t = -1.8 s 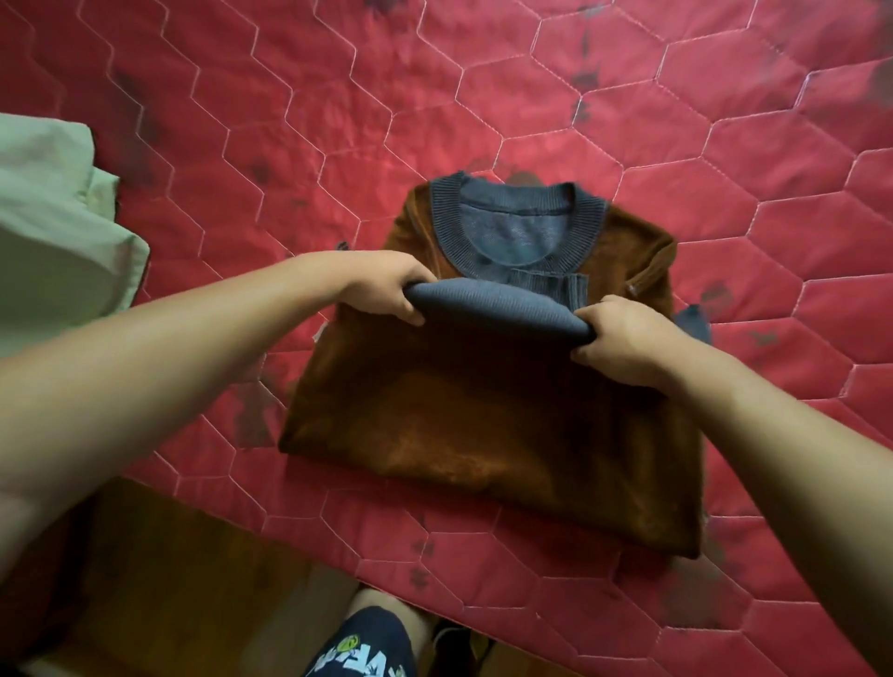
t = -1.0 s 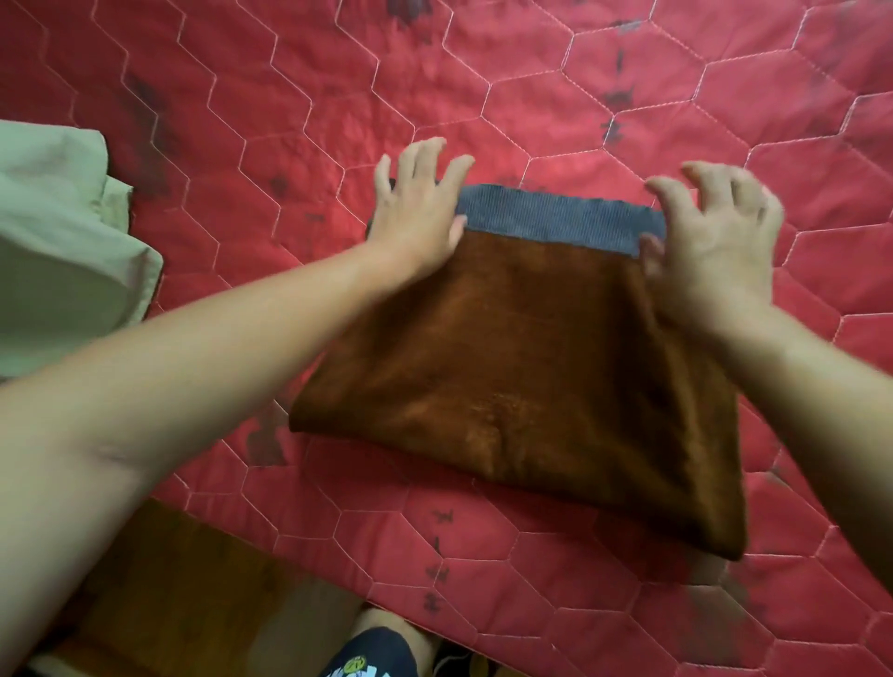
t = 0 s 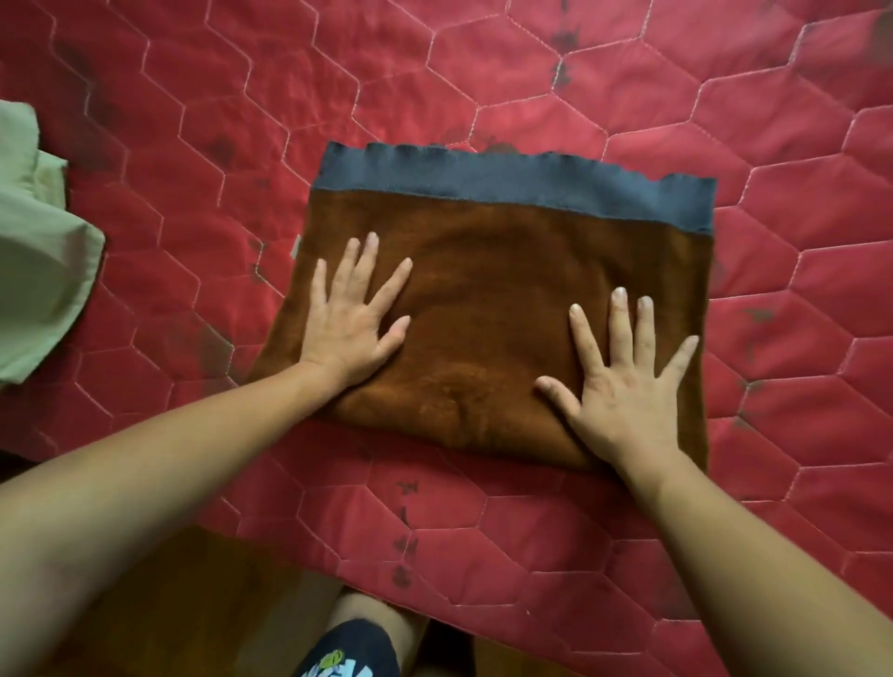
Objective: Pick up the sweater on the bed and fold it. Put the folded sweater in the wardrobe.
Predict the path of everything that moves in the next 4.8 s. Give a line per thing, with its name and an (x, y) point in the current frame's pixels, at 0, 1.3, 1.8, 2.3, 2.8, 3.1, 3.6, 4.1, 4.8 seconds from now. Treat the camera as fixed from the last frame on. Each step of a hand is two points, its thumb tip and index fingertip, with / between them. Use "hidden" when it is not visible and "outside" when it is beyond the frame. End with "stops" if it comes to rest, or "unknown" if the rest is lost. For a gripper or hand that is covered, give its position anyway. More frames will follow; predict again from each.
brown sweater with blue-gray trim: (500, 307) (499, 314) (588, 350) (605, 328) (609, 319) (604, 323) (596, 368) (599, 530) hidden
left hand: (403, 319)/(402, 262) (341, 299)/(303, 284) (627, 341)/(608, 256) (571, 367)/(583, 305) (585, 372)/(591, 305) (570, 388)/(569, 321) (521, 328)/(515, 313) (438, 389)/(457, 314) unknown
right hand: (540, 374)/(580, 308) (505, 415)/(540, 333) (714, 272)/(620, 286) (645, 402)/(668, 321) (611, 398)/(658, 342) (619, 389)/(698, 340) (639, 401)/(624, 393) (781, 603)/(726, 495) unknown

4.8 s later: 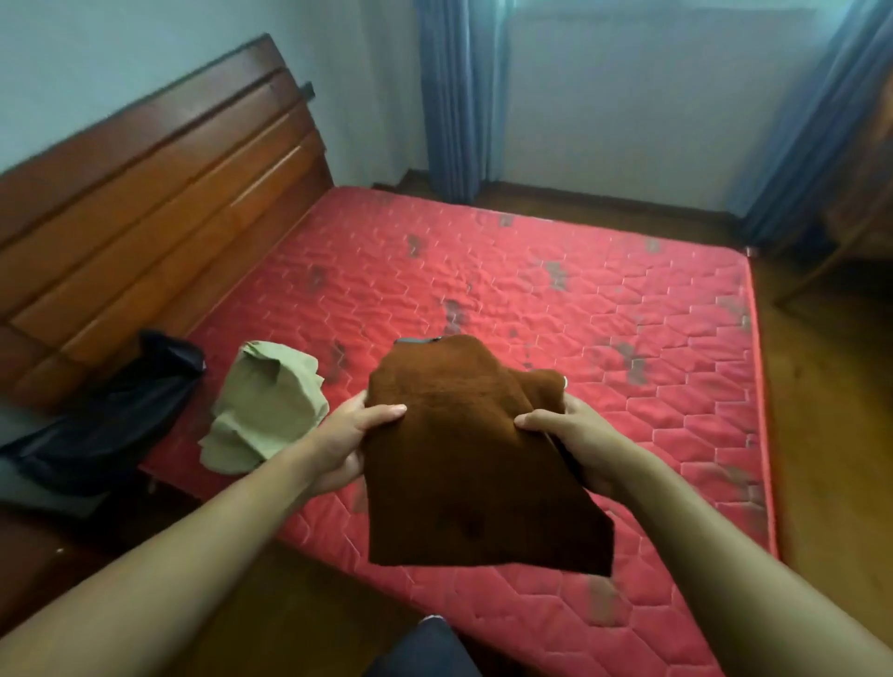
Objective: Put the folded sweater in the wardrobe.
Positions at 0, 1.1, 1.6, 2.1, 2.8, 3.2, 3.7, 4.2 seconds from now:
brown sweater with blue-gray trim: (477, 454) outside outside outside hidden hidden hidden hidden
left hand: (407, 413)/(413, 391) outside outside unknown
right hand: (515, 425)/(513, 403) outside outside outside unknown

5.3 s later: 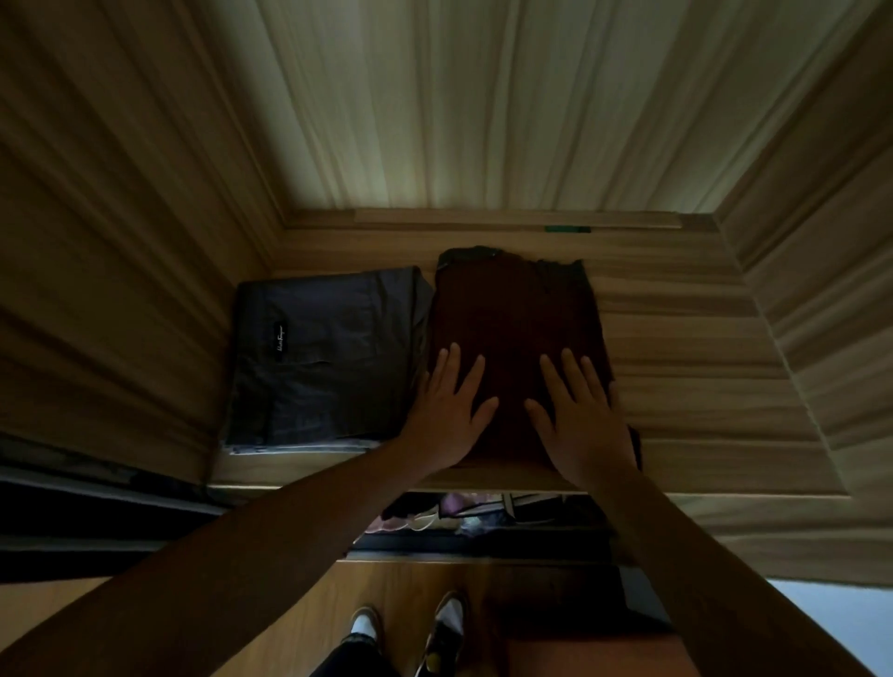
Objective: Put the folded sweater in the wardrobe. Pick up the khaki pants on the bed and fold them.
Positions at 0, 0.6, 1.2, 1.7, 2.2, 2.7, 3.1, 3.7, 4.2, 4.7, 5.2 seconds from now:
left hand: (492, 397)/(476, 352) (408, 530)/(406, 491) outside outside unknown
right hand: (529, 396)/(547, 353) (445, 490)/(442, 466) (216, 669)/(226, 591) outside unknown

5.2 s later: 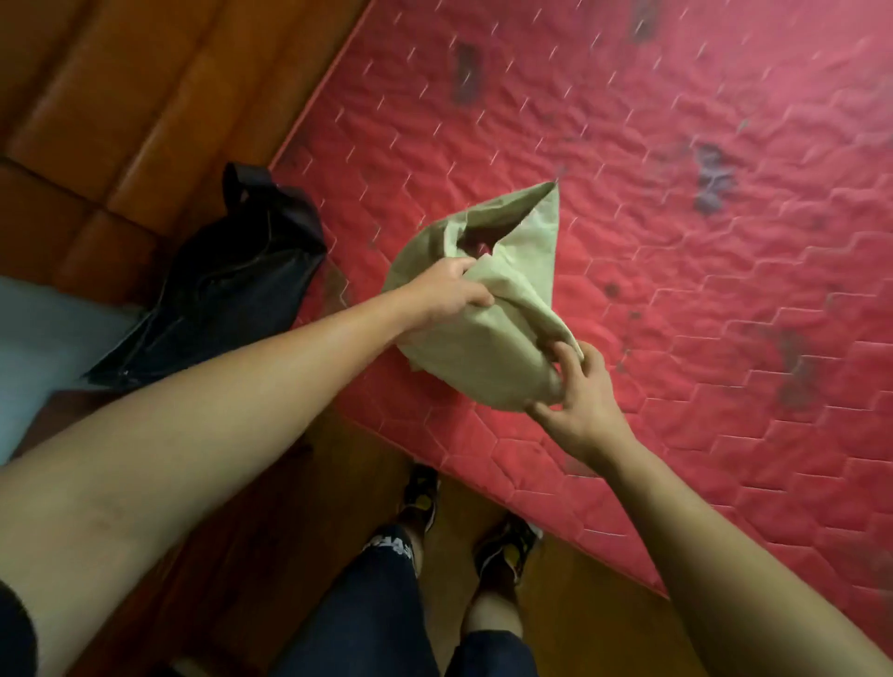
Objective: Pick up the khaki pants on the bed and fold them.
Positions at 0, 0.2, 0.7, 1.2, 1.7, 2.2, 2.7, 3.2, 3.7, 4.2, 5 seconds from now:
khaki pants: (486, 304) (535, 312) (841, 252) outside outside (634, 153) outside outside outside outside outside
left hand: (497, 305)/(498, 292) (545, 262)/(566, 243) unknown
right hand: (525, 404)/(541, 345) (562, 395)/(637, 305) unknown

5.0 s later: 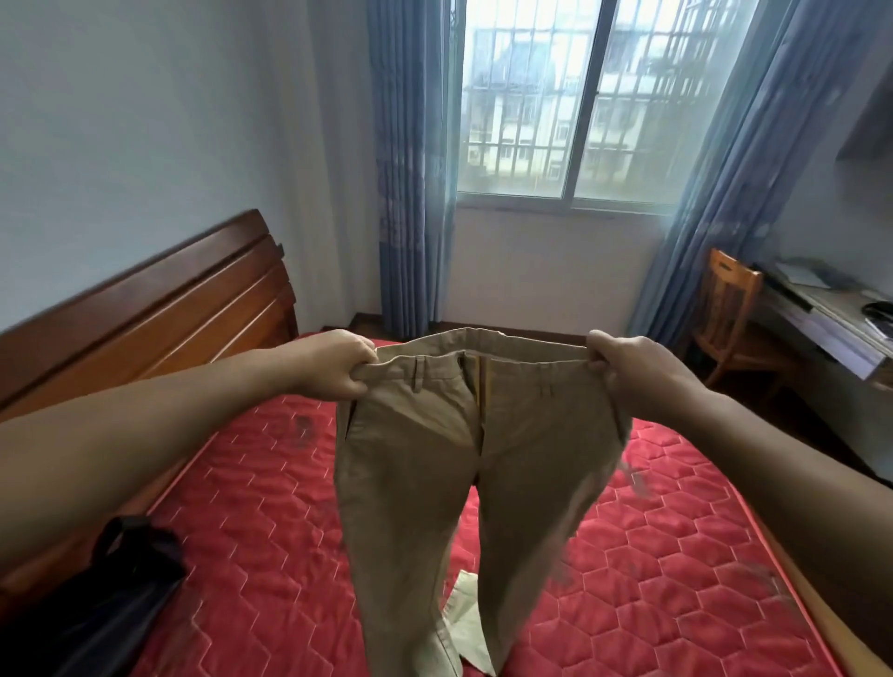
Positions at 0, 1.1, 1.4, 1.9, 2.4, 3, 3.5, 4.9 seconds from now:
khaki pants: (472, 468) (451, 508) (461, 500) (463, 538) (447, 556) (415, 526) (418, 467) (426, 380)
left hand: (364, 388)/(356, 388) (392, 414)/(356, 427) (412, 398)/(395, 425) (502, 435)/(480, 450) (429, 457)/(450, 462) (397, 424)/(423, 422) (363, 369)/(353, 363) (453, 218)/(451, 193)
right hand: (597, 362)/(598, 364) (545, 411)/(552, 417) (530, 403)/(543, 424) (485, 416)/(473, 428) (502, 458)/(515, 464) (489, 447)/(493, 444) (467, 362)/(487, 365) (545, 307)/(543, 271)

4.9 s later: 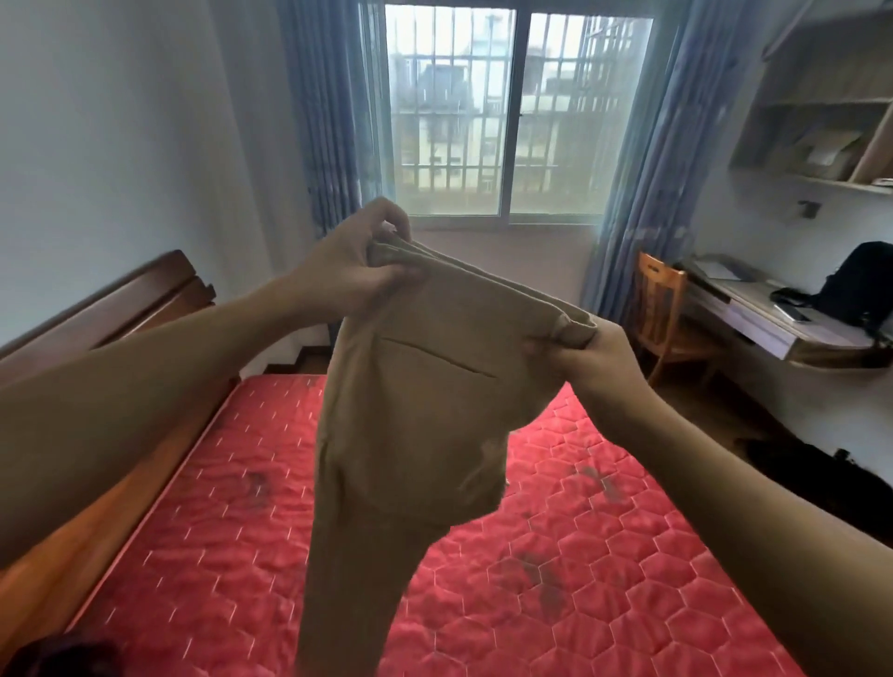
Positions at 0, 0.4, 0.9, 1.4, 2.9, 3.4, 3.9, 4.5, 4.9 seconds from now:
khaki pants: (412, 454) (565, 516) (670, 510) (612, 497) (658, 528) (671, 537) (710, 531) (564, 514) (500, 494)
left hand: (422, 272)/(416, 245) (588, 361)/(588, 320) (673, 327)/(665, 324) (608, 317)/(618, 318) (661, 308)/(644, 305) (553, 397)/(559, 372) (634, 344)/(607, 337) (505, 399)/(504, 384) (451, 415)/(446, 416)
right hand: (528, 356)/(522, 318) (584, 341)/(587, 335) (744, 499)/(746, 495) (684, 482)/(659, 474) (677, 449)/(644, 390) (680, 373)/(677, 373) (732, 367)/(733, 355) (602, 414)/(594, 418) (531, 420)/(525, 425)

